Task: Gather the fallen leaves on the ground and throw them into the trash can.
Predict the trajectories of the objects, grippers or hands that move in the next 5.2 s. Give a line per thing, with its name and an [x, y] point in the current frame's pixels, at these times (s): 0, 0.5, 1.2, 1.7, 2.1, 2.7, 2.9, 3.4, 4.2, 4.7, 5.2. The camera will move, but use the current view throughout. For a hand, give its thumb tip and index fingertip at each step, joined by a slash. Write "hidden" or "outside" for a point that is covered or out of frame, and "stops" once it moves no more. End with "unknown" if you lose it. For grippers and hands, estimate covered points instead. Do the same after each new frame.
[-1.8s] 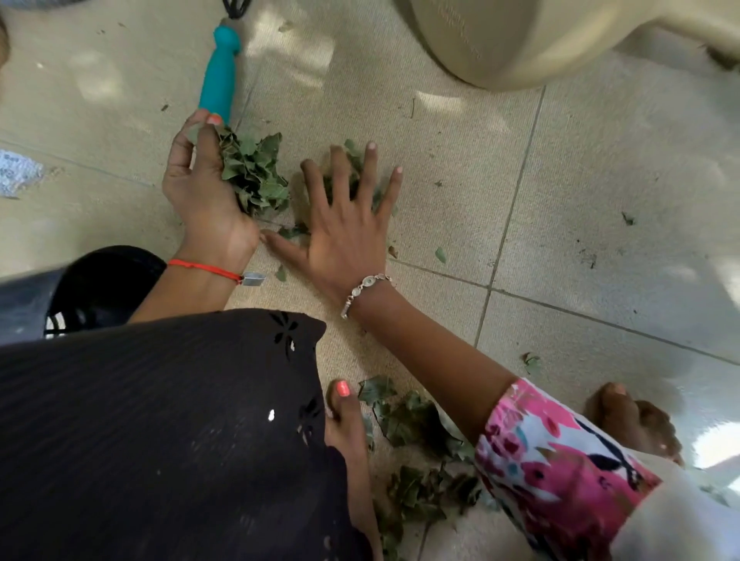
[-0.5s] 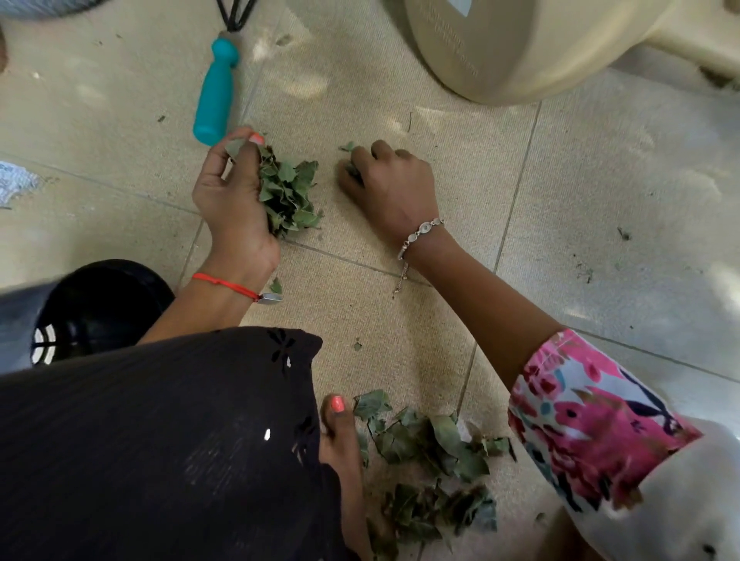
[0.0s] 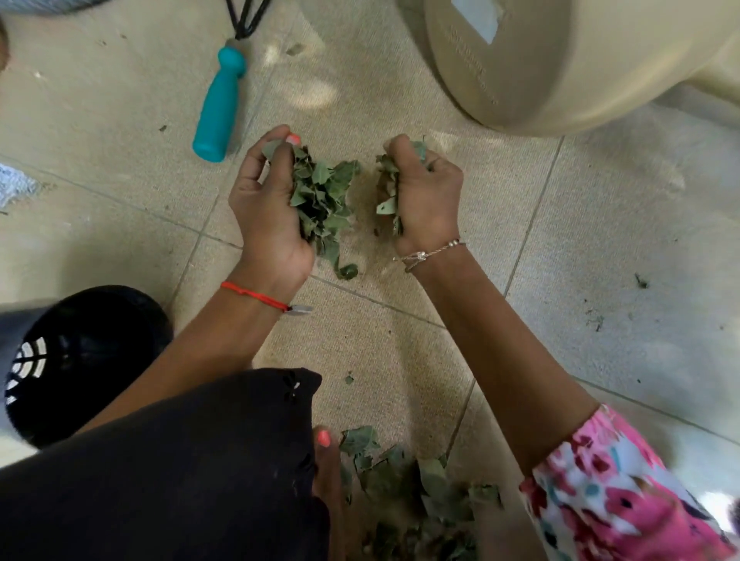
bunch of green leaves: [320, 202] outside hidden hidden hidden hidden hidden hidden hidden hidden hidden
small bunch of green leaves: [393, 185] outside hidden hidden hidden hidden hidden hidden hidden hidden hidden
left hand: [301, 147]/[298, 140] outside unknown
right hand: [381, 144]/[400, 169] outside unknown

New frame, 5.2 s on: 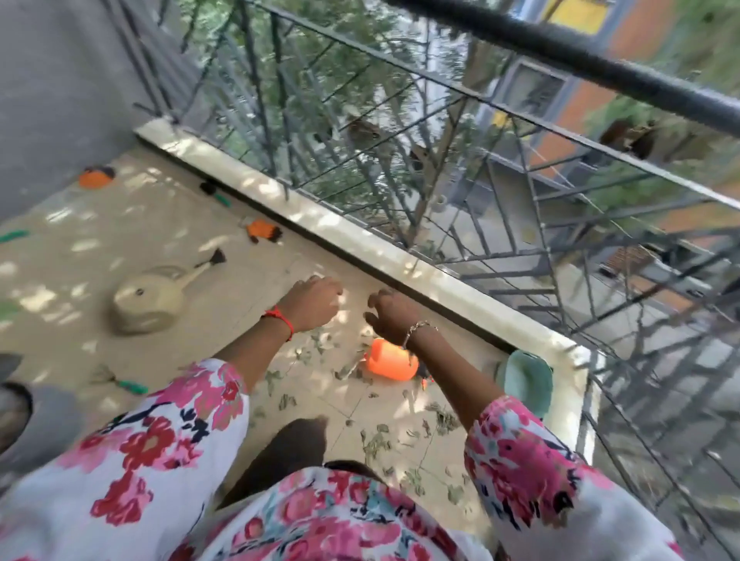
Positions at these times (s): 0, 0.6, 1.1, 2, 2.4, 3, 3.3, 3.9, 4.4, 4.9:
left hand: [336, 303]/[338, 294] [236, 305]/[235, 295] [143, 280]/[145, 275] [131, 369]/[128, 362] [167, 426]/[164, 419] [224, 394]/[204, 388] [215, 385]/[190, 390] [198, 374]/[180, 377] [191, 372]/[173, 376] [191, 374]/[181, 371]
right hand: [366, 312]/[373, 307] [271, 300]/[283, 298] [187, 265]/[199, 264] [160, 336]/[172, 333] [183, 389]/[189, 377] [206, 380]/[202, 370] [180, 366]/[177, 352] [191, 355]/[187, 349] [176, 359]/[169, 349] [199, 373]/[194, 376]

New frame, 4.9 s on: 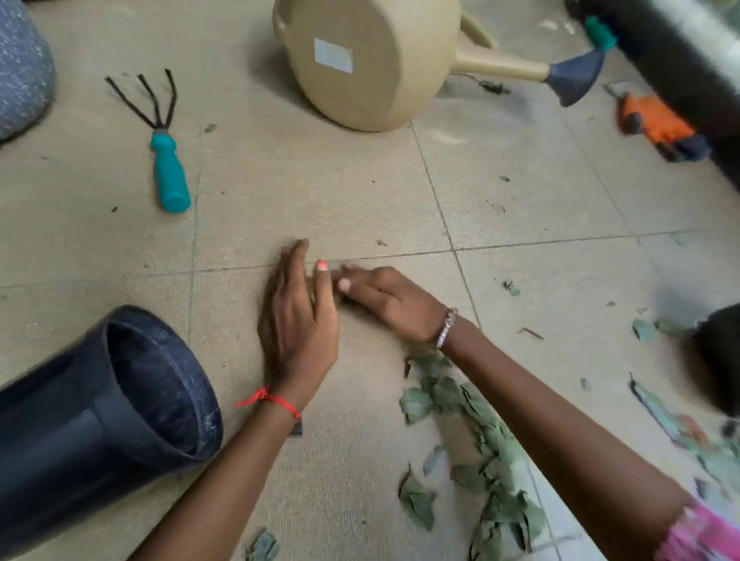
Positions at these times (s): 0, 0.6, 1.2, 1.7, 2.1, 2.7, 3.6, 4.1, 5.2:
pile of green leaves: [474, 445] [474, 445] [474, 445] [474, 445] [474, 445] [474, 445] [474, 445] [474, 445] [468, 421]
left hand: [323, 263]/[303, 232] [437, 269]/[416, 236] [441, 275]/[429, 245] [448, 243]/[435, 217] [483, 207]/[462, 158] [473, 187]/[452, 151] [477, 189]/[454, 151] [458, 192]/[447, 161] [513, 364]/[504, 327]
right hand: [337, 281]/[316, 278] [485, 222]/[498, 196] [442, 302]/[426, 270] [473, 260]/[482, 224] [483, 251]/[487, 234] [475, 103]/[506, 89] [472, 144]/[466, 138] [489, 203]/[476, 197] [593, 393]/[622, 365]

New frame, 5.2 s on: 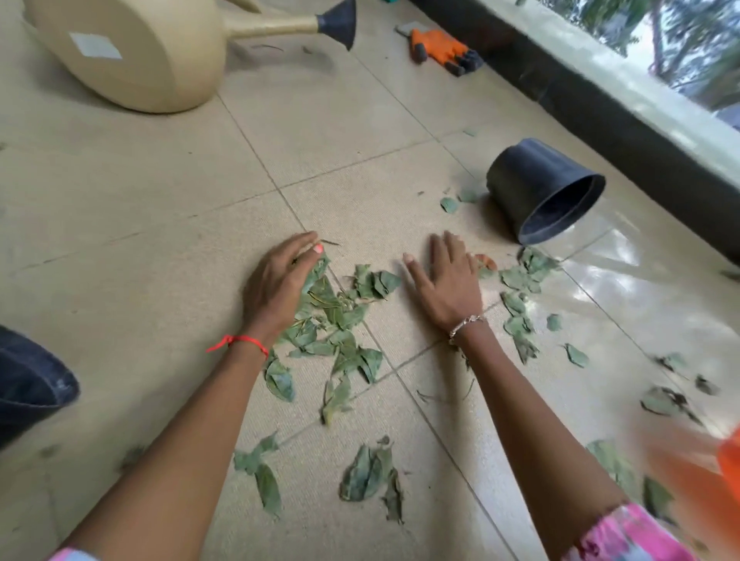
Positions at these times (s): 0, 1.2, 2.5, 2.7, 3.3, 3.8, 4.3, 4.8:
pile of green leaves: [330, 318] [330, 307] [376, 320] [376, 320] [376, 320] [376, 320] [376, 320] [389, 309]
left hand: [314, 245]/[318, 227] [321, 248]/[319, 228] [418, 191]/[418, 150] [433, 183]/[420, 142] [435, 183]/[420, 145] [418, 168]/[417, 147] [433, 224]/[421, 188] [444, 257]/[431, 230]
right hand: [406, 255]/[432, 231] [375, 251]/[358, 241] [425, 223]/[431, 209] [430, 226]/[434, 214] [465, 132]/[481, 122] [436, 194]/[440, 176] [506, 256]/[519, 257] [459, 265]/[460, 241]

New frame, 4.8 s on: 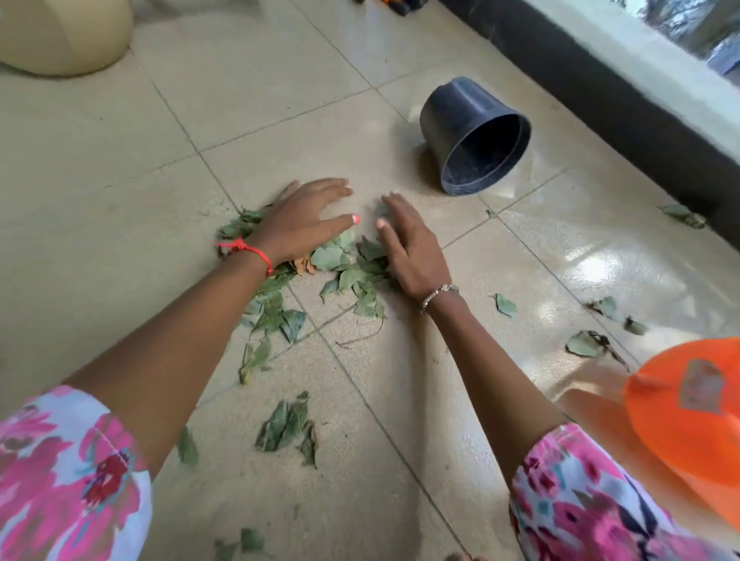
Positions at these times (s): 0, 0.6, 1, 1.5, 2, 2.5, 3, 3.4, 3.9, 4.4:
pile of green leaves: [318, 272] [269, 272] [258, 281] [268, 295] [228, 302] [135, 359] outside outside [9, 419] [23, 415]
handful of green leaves: hidden hidden hidden hidden hidden [266, 387] [266, 387] [141, 440] [154, 430] [104, 443]
left hand: [361, 214]/[354, 187] [239, 224]/[242, 202] [236, 221]/[225, 192] [244, 265]/[263, 249] [208, 285]/[218, 276] [103, 337]/[150, 308] outside outside outside [4, 423]/outside
right hand: [377, 221]/[384, 197] [276, 222]/[278, 197] [232, 212]/[233, 204] [274, 269]/[284, 244] [209, 303]/[203, 295] [91, 337]/[90, 292] [194, 278]/[217, 238] [90, 409]/[98, 441] [120, 480]/[183, 366] [108, 459]/[86, 447]

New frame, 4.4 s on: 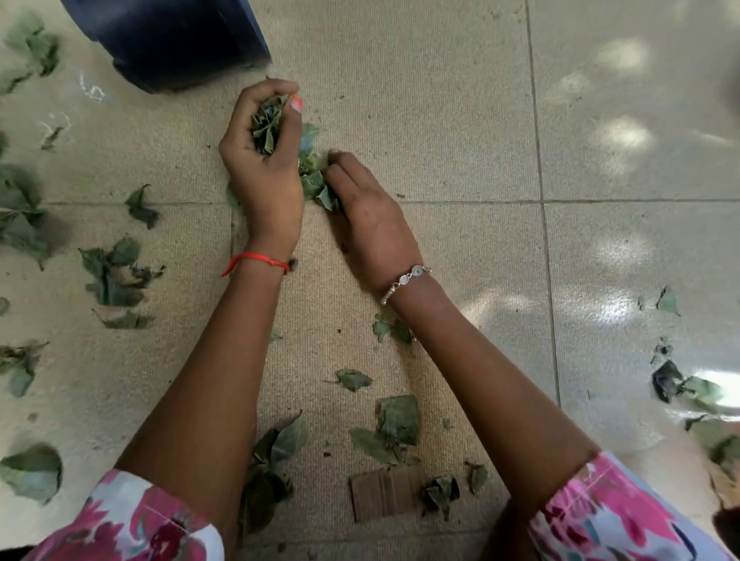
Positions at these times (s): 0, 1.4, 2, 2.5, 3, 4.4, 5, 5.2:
pile of green leaves: [272, 125] outside hidden hidden hidden hidden hidden hidden
handful of green leaves: [324, 185] [623, 26] hidden hidden hidden hidden hidden hidden
left hand: [293, 108]/[292, 93] outside unknown
right hand: [328, 197]/[319, 176] outside unknown

